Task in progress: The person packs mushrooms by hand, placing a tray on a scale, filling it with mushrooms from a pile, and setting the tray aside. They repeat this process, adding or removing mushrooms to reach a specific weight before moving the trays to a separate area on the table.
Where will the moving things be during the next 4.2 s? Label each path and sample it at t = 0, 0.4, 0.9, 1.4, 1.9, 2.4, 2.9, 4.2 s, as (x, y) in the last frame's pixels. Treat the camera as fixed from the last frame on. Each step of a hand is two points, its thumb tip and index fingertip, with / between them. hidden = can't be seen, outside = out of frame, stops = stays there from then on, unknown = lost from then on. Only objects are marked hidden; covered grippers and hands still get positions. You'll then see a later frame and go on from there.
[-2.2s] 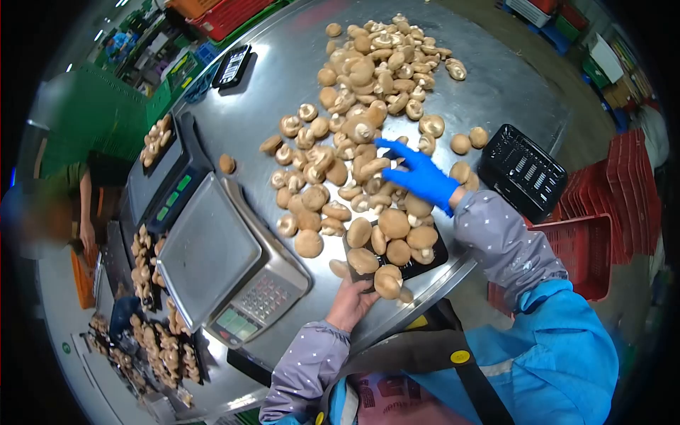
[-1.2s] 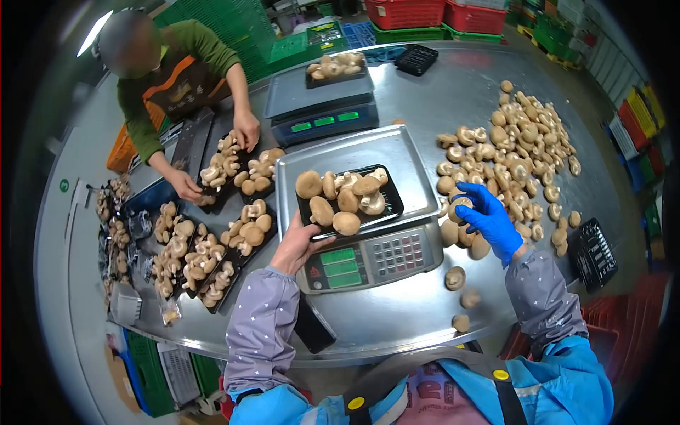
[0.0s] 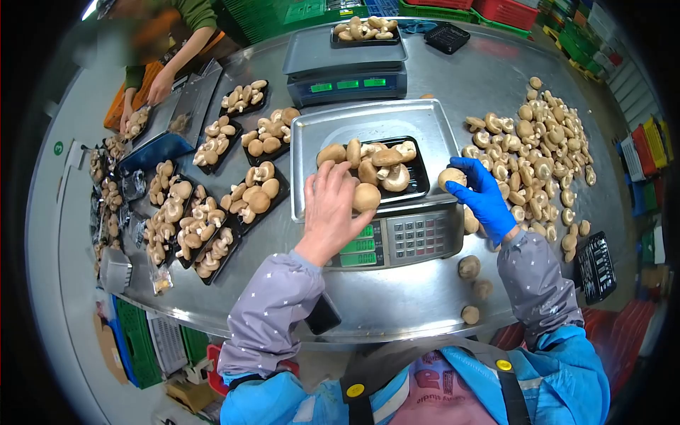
black plastic tray: (376, 173) (376, 173) (376, 173) (353, 159) (191, 113) (157, 126) (161, 112) hidden
black plastic tray: (595, 268) (595, 268) (595, 268) (595, 268) (595, 268) (595, 268) (595, 268) (602, 255)
brown mushroom: (452, 180) (479, 188) (487, 186) hidden hidden hidden hidden hidden
brown mushroom: (365, 198) (414, 174) (410, 173) (402, 156) hidden hidden hidden hidden
left hand: (369, 211)/(358, 182) (410, 184)/(415, 154) (322, 201)/(310, 178) (319, 192)/(309, 165) (185, 152)/(180, 140) (166, 143)/(164, 153) (209, 119)/(211, 113) (486, 233)/(491, 211)
right hand: (450, 185)/(453, 164) (478, 193)/(479, 174) (476, 189)/(478, 174) (408, 154)/(414, 127) (388, 131)/(388, 111) (499, 171)/(500, 161) (579, 252)/(585, 243) (605, 275)/(607, 270)

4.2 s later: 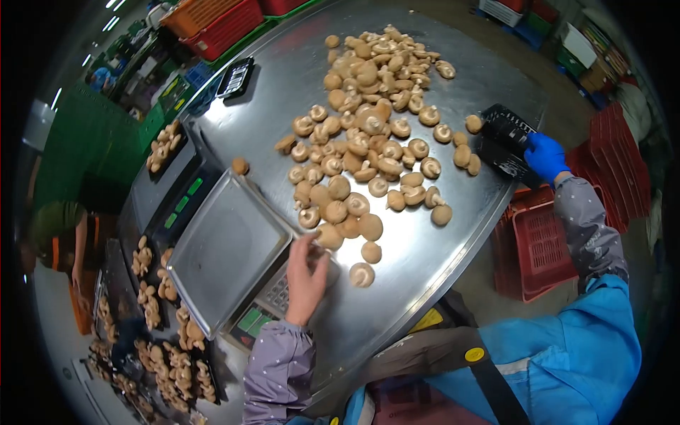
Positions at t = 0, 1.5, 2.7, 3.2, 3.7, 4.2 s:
black plastic tray: (510, 133) (390, 165) (251, 252) (224, 269) stops
large brown mushroom: hidden (372, 121) (278, 235) (301, 245) (329, 232) (319, 230)
left hand: (323, 255)/(313, 233) (361, 183)/(363, 174) (234, 293)/(221, 273) (206, 322)/(194, 303) (199, 321)/(188, 305) (212, 310)/(203, 295)
right hand: (528, 150)/(527, 143) (373, 127)/(370, 113) (284, 206)/(269, 192) (301, 223)/(293, 223) (329, 214)/(322, 213) (293, 212)/(282, 198)

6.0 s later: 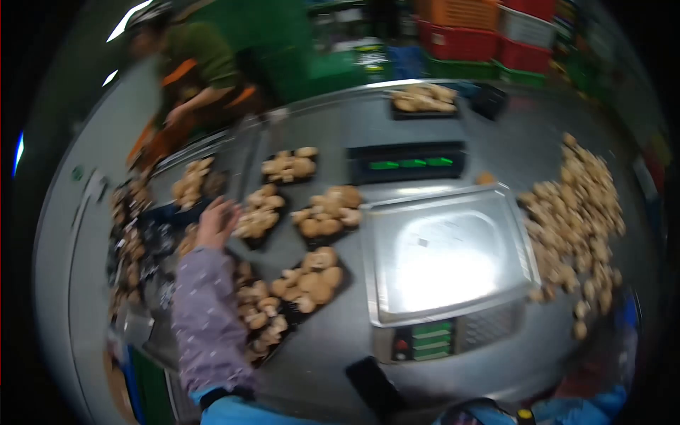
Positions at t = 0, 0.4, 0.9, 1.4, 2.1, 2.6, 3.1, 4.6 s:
black plastic tray: (627, 311) (627, 311) (628, 310) (588, 346) (564, 314) (560, 294) (556, 305) (458, 265)
large brown mushroom: hidden hidden hidden hidden hidden hidden (583, 268) (583, 312)
left hand: (225, 208)/(219, 196) (365, 218)/(359, 201) (549, 288)/(539, 270) (582, 340)/(579, 346) (547, 334)/(547, 328) (549, 312)/(545, 304) (548, 322)/(547, 306) (435, 305)/(430, 280)
right hand: (619, 302)/(625, 292) (627, 318)/(628, 315) (627, 319)/(627, 318) (601, 351)/(601, 347) (587, 247)/(580, 236) (544, 210)/(535, 200) (570, 274)/(563, 262) (566, 317)/(572, 289)

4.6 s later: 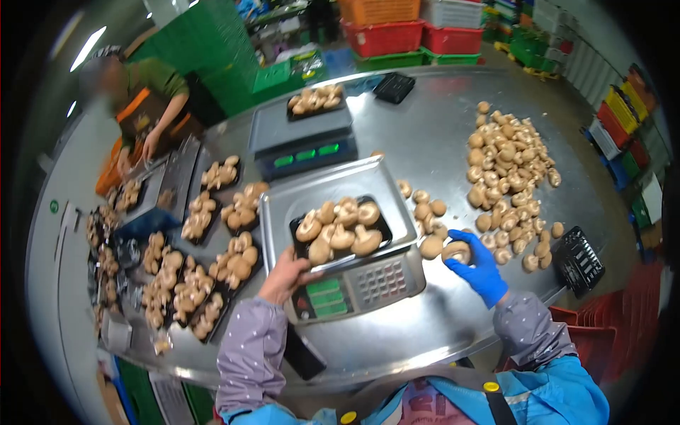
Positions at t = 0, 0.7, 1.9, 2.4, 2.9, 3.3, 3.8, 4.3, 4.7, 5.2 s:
black plastic tray: (340, 231) (340, 224) (340, 224) (340, 224) (340, 224) (340, 224) (315, 214) (166, 192) (148, 197) (133, 189)
large brown mushroom: (457, 254) (439, 292) hidden hidden (460, 277) (460, 277) hidden hidden hidden hidden
left hand: (309, 261)/(308, 244) (282, 261)/(280, 245) (343, 236)/(349, 220) (337, 232)/(338, 212) (273, 253)/(271, 243) (285, 255)/(279, 245) (290, 243)/(283, 228) (163, 221)/(156, 214) (154, 212)/(154, 221) (182, 211)/(180, 206)
right hand: (448, 264)/(452, 236) (439, 300)/(434, 279) (372, 240)/(365, 219) (375, 238)/(372, 212) (402, 224)/(401, 206) (395, 222)/(394, 202) (353, 202)/(358, 183) (365, 178)/(365, 167) (462, 193)/(462, 188) (575, 256)/(580, 256)

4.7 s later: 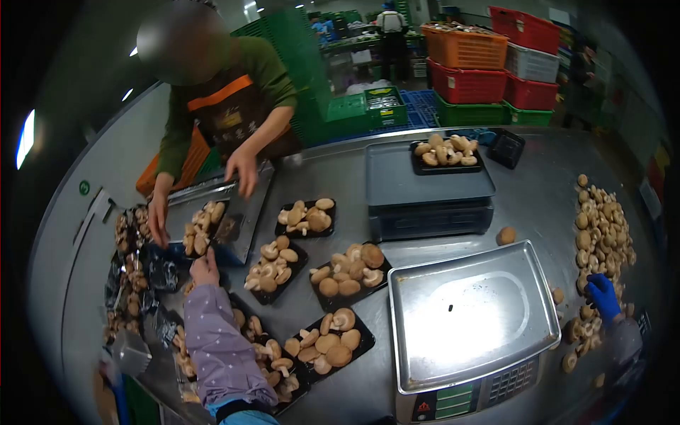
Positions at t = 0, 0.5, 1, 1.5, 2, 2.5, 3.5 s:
black plastic tray: (206, 228) (190, 223) hidden hidden hidden hidden hidden
black plastic tray: hidden hidden (642, 335) hidden (592, 371) (575, 342) (576, 357)
black plastic tray: hidden hidden hidden (642, 315) (625, 295) stops
small brown mushroom: (507, 236) (507, 236) (507, 236) (507, 236) (507, 236) (510, 236) (547, 295)
left hand: (212, 249)/(209, 258) (268, 273)/(261, 261) (465, 335)/(453, 317) (573, 360)/(565, 352) (550, 400)/(549, 400) (553, 372)/(551, 366) (546, 385)/(543, 373)
right hand: (590, 287)/(589, 281) (635, 332)/(637, 332) (635, 341)/(634, 342) unknown

